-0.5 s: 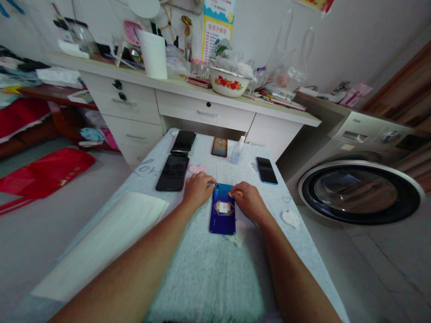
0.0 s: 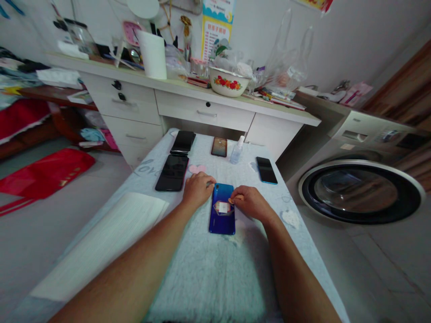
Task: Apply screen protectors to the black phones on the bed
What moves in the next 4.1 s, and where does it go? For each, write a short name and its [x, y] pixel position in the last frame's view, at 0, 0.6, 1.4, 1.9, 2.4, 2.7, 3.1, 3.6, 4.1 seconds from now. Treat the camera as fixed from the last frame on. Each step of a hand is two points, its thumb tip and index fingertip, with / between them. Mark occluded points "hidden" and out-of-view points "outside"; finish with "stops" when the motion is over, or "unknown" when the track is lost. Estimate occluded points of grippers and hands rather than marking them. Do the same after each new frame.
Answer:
small cleaning wipe: [230, 200] [229, 200] [224, 186] [223, 194] [218, 205] [216, 209] [213, 208] [215, 202] [213, 212]
right hand: [233, 200]/[231, 202] [232, 200]/[228, 201] [226, 186]/[223, 187] [224, 193]/[222, 197] [222, 201]/[218, 205] [220, 206]/[216, 211] [215, 206]/[213, 210] [217, 200]/[216, 204] [215, 209]/[212, 214]

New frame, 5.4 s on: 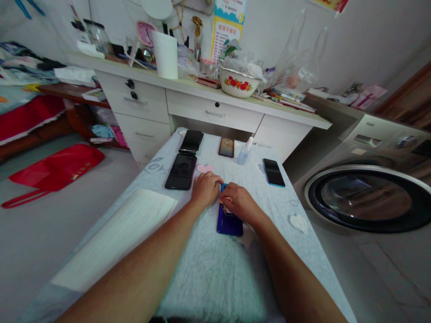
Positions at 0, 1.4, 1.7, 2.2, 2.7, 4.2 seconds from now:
left hand: [218, 184]/[223, 184] [218, 184]/[223, 184] [217, 184]/[223, 184] [216, 184]/[223, 184] [216, 184]/[222, 184] [223, 200]/[224, 201]
right hand: [223, 200]/[221, 204] [223, 195]/[222, 197] [223, 198]/[221, 201] [222, 196]/[220, 199] [222, 187]/[220, 190] [229, 187]/[226, 190]

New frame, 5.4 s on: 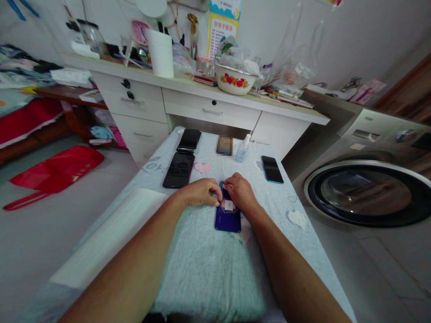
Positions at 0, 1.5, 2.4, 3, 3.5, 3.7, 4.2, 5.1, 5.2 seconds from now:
left hand: [218, 205]/[221, 203] [217, 194]/[216, 196] [218, 197]/[217, 199] [217, 180]/[215, 187] [217, 181]/[217, 186] [217, 183]/[217, 185] [216, 178]/[217, 181] [212, 172]/[212, 179] [212, 174]/[213, 178]
right hand: [226, 184]/[223, 187] [225, 187]/[222, 190] [224, 183]/[222, 185] [223, 183]/[221, 186] [225, 181]/[223, 183] [227, 181]/[226, 183] [223, 181]/[221, 183] [232, 181]/[230, 184] [234, 182]/[232, 184]

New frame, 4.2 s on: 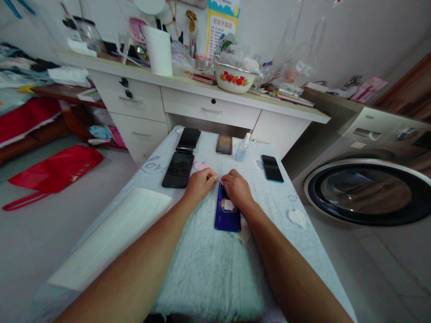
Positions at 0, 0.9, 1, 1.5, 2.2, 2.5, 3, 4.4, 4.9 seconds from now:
left hand: [216, 177]/[217, 181] [212, 172]/[212, 178] [212, 174]/[213, 178] [213, 177]/[215, 178] [216, 174]/[211, 184] [213, 175]/[214, 179] [213, 174]/[213, 179] [213, 179]/[214, 172] [214, 178]/[213, 181]
right hand: [223, 180]/[221, 183] [232, 181]/[230, 184] [234, 181]/[232, 183] [233, 182]/[231, 183] [224, 180]/[221, 182] [222, 181]/[218, 185] [220, 191]/[217, 196] [225, 180]/[223, 181] [224, 183]/[223, 186]

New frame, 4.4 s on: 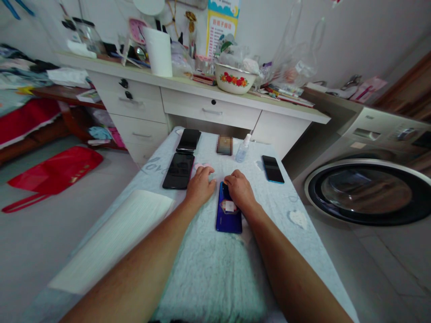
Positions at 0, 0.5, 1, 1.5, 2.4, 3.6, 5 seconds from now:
left hand: [213, 180]/[214, 173] [215, 179]/[213, 182] [213, 181]/[215, 180] [213, 180]/[214, 182] [220, 185]/[223, 182] stops
right hand: [225, 181]/[224, 182] [225, 184]/[223, 187] [222, 195]/[219, 198] [221, 191]/[218, 195] [229, 183]/[227, 185] [222, 196]/[221, 202] [226, 183]/[223, 186]

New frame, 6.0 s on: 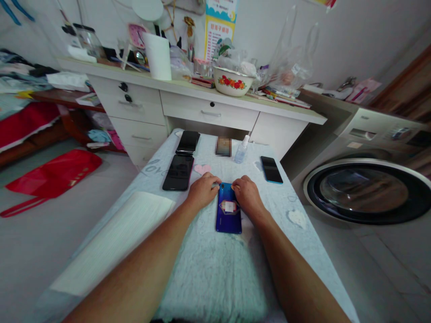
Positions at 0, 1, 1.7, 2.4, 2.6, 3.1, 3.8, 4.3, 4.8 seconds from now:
small cleaning wipe: [233, 187] [228, 190] [233, 190] [226, 198] [226, 197] [230, 190] stops
right hand: [234, 185]/[231, 188] [229, 189]/[227, 191] [234, 189]/[232, 191] [230, 197]/[227, 201] [229, 195]/[227, 198] [231, 189]/[230, 191] stops

